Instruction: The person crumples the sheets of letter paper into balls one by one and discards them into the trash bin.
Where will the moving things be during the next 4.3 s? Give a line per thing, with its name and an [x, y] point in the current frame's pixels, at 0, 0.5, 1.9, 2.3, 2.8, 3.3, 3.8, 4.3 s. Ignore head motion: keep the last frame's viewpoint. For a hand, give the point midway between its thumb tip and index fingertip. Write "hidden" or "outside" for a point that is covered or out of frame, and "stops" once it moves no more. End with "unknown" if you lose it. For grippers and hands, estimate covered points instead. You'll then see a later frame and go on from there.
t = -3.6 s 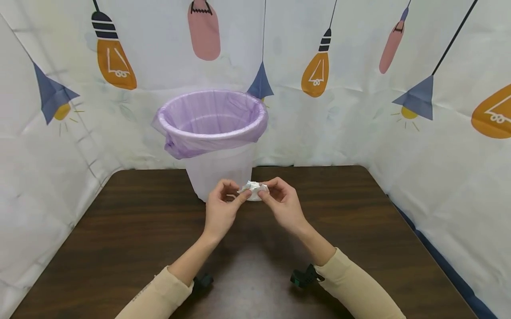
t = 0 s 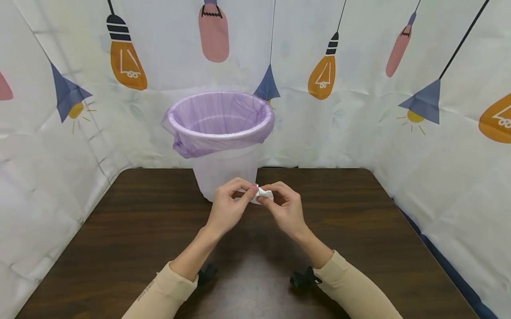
crumpled white paper ball: [262, 195] [266, 198] [277, 180] [280, 166] [277, 141] [265, 107] [245, 103] hidden
left hand: [250, 193] [253, 200] [180, 139] [163, 121] stops
right hand: [251, 197] [255, 199] [270, 179] [273, 167] [272, 143] [257, 108] [234, 99] [243, 97]

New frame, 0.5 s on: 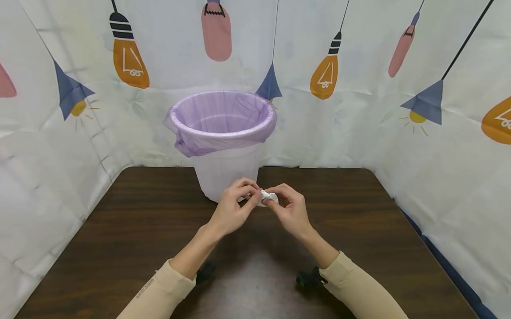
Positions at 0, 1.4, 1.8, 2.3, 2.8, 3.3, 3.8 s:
crumpled white paper ball: [267, 198] [279, 179] [282, 166] [279, 140] [268, 106] [248, 102] hidden
left hand: [255, 199] [182, 138] [166, 120] stops
right hand: [256, 199] [272, 179] [275, 166] [274, 142] [259, 108] [236, 98] [246, 96]

